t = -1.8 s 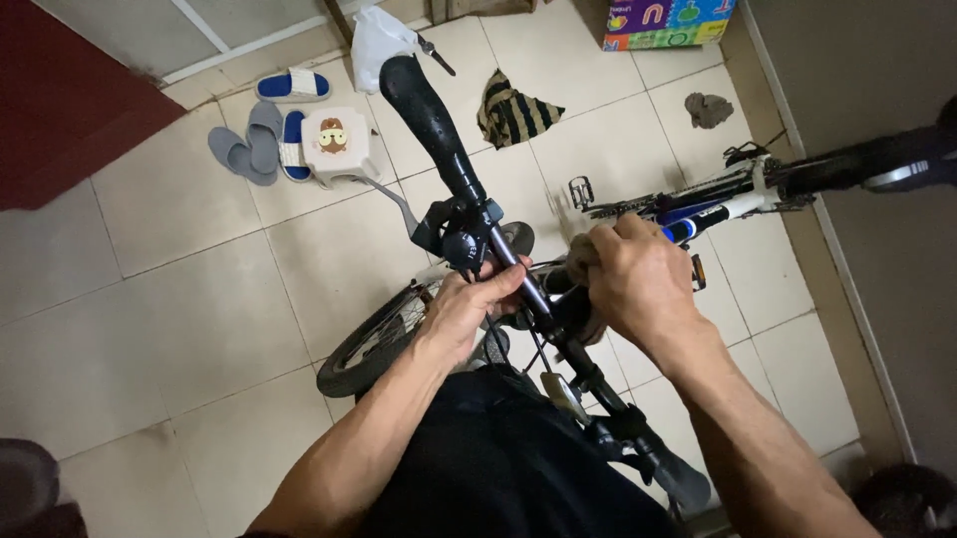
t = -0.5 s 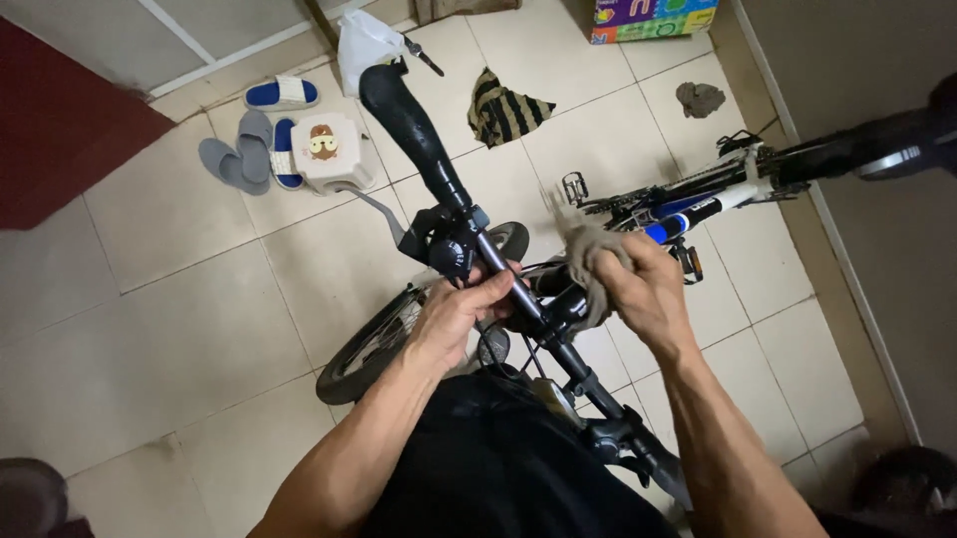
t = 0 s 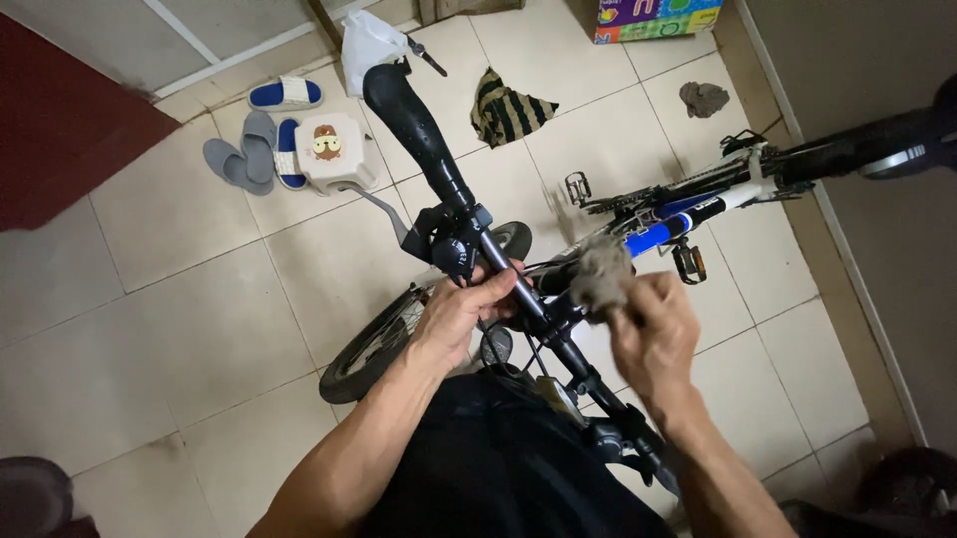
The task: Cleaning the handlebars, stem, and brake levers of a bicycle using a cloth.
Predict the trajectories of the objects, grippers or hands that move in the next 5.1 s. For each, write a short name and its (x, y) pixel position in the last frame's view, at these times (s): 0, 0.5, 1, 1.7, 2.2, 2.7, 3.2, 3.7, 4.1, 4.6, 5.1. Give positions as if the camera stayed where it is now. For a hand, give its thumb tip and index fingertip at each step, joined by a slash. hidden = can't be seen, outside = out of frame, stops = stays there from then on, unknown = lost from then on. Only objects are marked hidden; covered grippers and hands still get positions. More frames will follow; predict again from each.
grey-brown cleaning cloth: (600, 276) (593, 295) (557, 313) (509, 287) (495, 281) (595, 292) (567, 360) (565, 347) (544, 335) (510, 330) (497, 306)
black, blue and white bicycle: (589, 291) (590, 296) (587, 290) (587, 285) (587, 286) (565, 292) (584, 294) (581, 292) (558, 282) (529, 276) (529, 268)
left hand: (519, 275)/(518, 265) (516, 276)/(516, 266) (519, 274)/(517, 264) (487, 258)/(499, 261) (465, 255)/(473, 259) (456, 254)/(470, 266) (451, 249)/(471, 260) (457, 233)/(473, 248) (453, 222)/(453, 222) (478, 406)/(436, 343) (507, 444)/(482, 383)
right hand: (616, 301)/(615, 302) (596, 323)/(589, 304) (555, 340)/(543, 321) (517, 294)/(512, 276) (513, 292)/(511, 276) (613, 306)/(613, 262) (567, 373)/(576, 340) (561, 373)/(569, 336) (534, 344)/(543, 320) (496, 333)/(503, 310) (476, 314)/(489, 291)

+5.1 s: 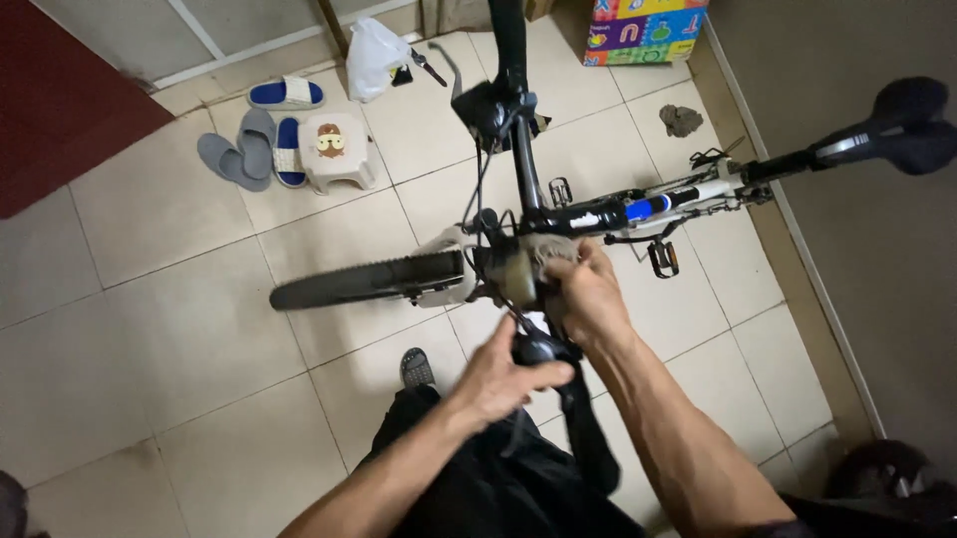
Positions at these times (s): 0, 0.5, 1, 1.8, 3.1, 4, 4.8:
grey-brown cleaning cloth: (552, 257) (594, 252) (603, 252) (642, 261) (604, 256) (586, 256) (603, 262)
black, blue and white bicycle: (586, 220) (625, 224) (629, 217) (615, 215) stops
left hand: (572, 374)/(534, 331) (597, 362)/(545, 303) (608, 356)/(552, 300) (513, 270)/(526, 269) (544, 281)/(543, 264) (543, 263)/(546, 259) (519, 258)/(529, 263)
right hand: (534, 263)/(542, 246) (576, 262)/(602, 252) (585, 261)/(591, 254) (652, 254)/(647, 237) (617, 270)/(617, 239) (594, 270)/(572, 239) (611, 274)/(615, 251)

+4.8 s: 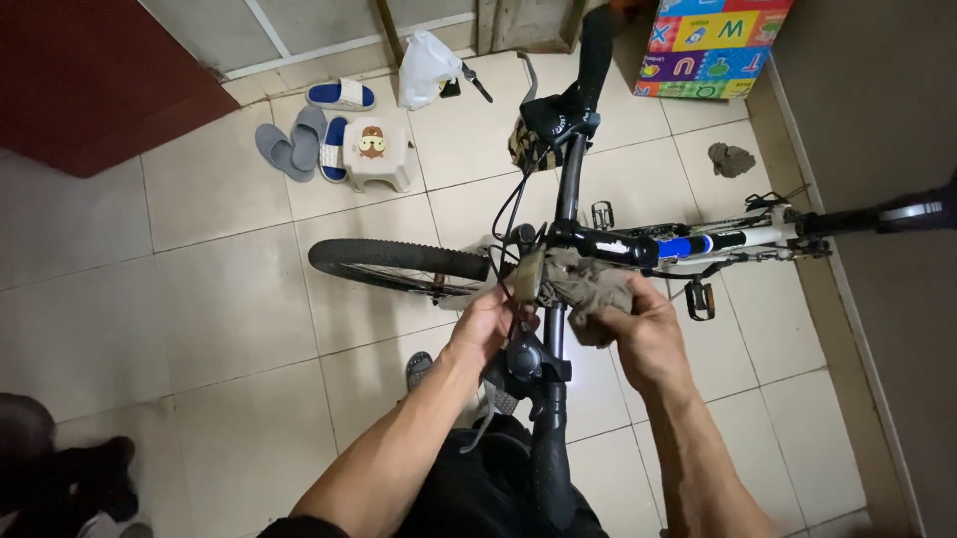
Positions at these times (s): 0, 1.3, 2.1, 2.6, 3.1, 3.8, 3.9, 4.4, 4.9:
grey-brown cleaning cloth: (585, 291) (564, 276) (585, 298) (570, 294) (566, 272) (569, 290) (570, 291) (566, 299) (614, 304)
left hand: (512, 276)/(523, 283) (540, 319)/(543, 314) (530, 325)/(541, 300) (525, 302)/(537, 300) (522, 283)/(532, 270) (526, 314)/(529, 291) (524, 316)/(525, 293) (524, 313)/(530, 296) (525, 303)/(524, 285)
right hand: (592, 304)/(598, 282) (555, 281)/(553, 272) (578, 330)/(595, 272) (567, 302)/(564, 295) (573, 277)/(570, 276) (573, 301)/(571, 307) (571, 308)/(570, 316) (563, 315)/(560, 311) (627, 320)/(622, 298)

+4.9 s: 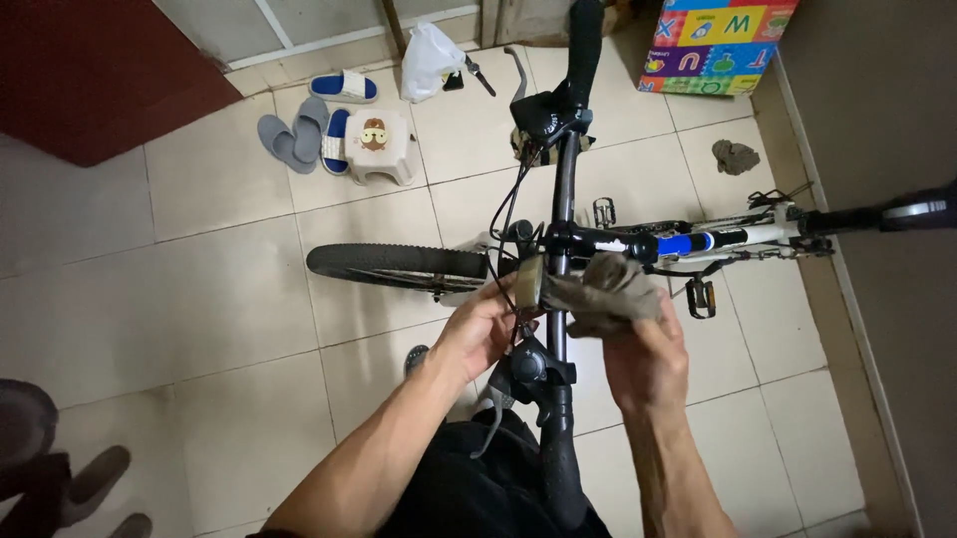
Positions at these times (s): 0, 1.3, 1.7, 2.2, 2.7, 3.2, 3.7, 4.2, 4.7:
grey-brown cleaning cloth: (610, 294) (586, 320) (578, 324) (579, 364) (568, 357) (576, 334) (575, 329) (571, 344) (638, 342)
left hand: (522, 295)/(521, 276) (510, 323)/(522, 296) (509, 320)/(512, 306) (516, 321)/(522, 307) (528, 307)/(533, 293) (522, 333)/(528, 314) (520, 332)/(526, 312) (516, 307)/(515, 310) (520, 326)/(523, 326)
right hand: (623, 311)/(619, 289) (609, 349)/(610, 323) (595, 351)/(592, 324) (590, 397)/(574, 375) (582, 386)/(561, 368) (582, 346)/(565, 335) (578, 338)/(559, 328) (582, 370)/(570, 334) (663, 390)/(648, 356)

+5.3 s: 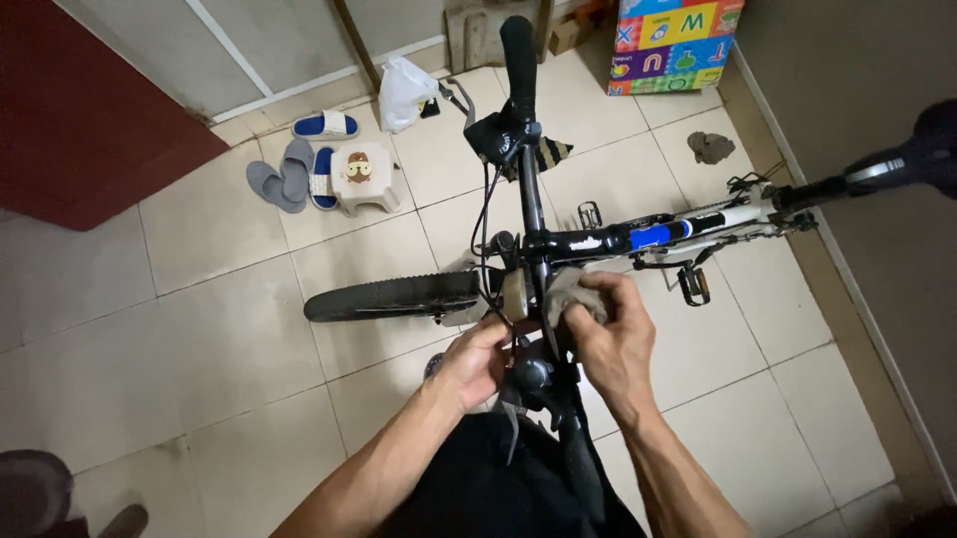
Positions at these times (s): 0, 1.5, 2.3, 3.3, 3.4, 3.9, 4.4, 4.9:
grey-brown cleaning cloth: (574, 299) (524, 295) (531, 311) (550, 300) (547, 301) (563, 292) (518, 247) (522, 249)
left hand: (520, 328)/(512, 319) (506, 297)/(508, 287) (512, 296)/(512, 288) (510, 290)/(513, 288) (510, 289)/(513, 287) (510, 289)/(512, 292) (527, 301)/(523, 296) (529, 300)/(522, 295)
right hand: (562, 309)/(569, 278) (538, 305)/(527, 282) (548, 326)/(539, 310) (547, 322)/(547, 301) (549, 324)/(546, 309) (568, 307)/(560, 288) (537, 248)/(528, 244) (534, 250)/(525, 246)

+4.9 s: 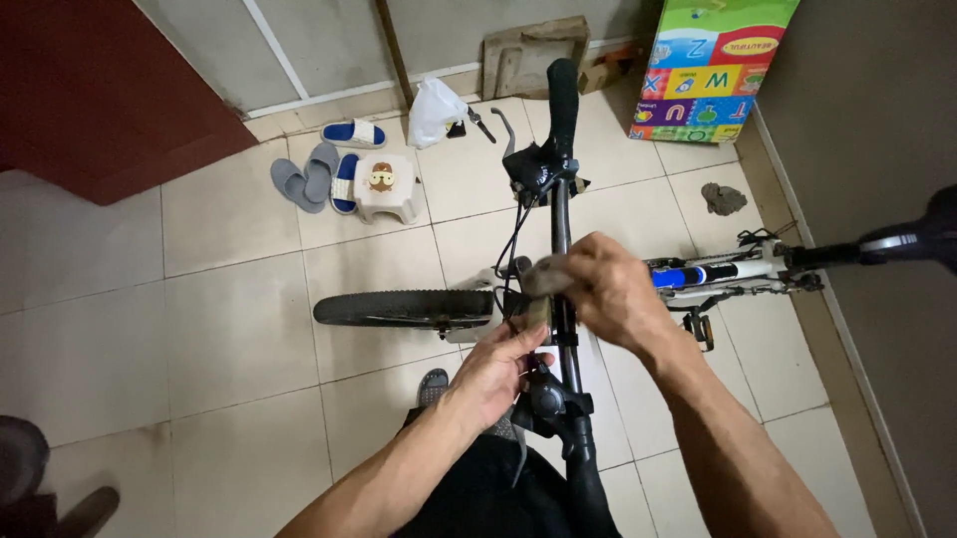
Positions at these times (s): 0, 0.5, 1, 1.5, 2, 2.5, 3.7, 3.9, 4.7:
grey-brown cleaning cloth: (546, 276) (544, 230) (562, 239) (537, 344) (494, 358) (509, 373) (521, 341) (526, 343) (533, 304)
left hand: (549, 326)/(541, 321) (550, 327)/(542, 321) (538, 330)/(540, 324) (562, 377)/(559, 313) (485, 364)/(496, 364) (525, 369)/(523, 372) (526, 334)/(548, 333) (531, 332)/(541, 335) (535, 314)/(551, 309)
right hand: (557, 279)/(548, 274) (551, 236)/(549, 232) (580, 241)/(576, 231) (574, 359)/(572, 319) (572, 402)/(585, 372) (572, 400)/(569, 383) (577, 409)/(576, 390) (579, 411)/(577, 392) (586, 416)/(586, 396)

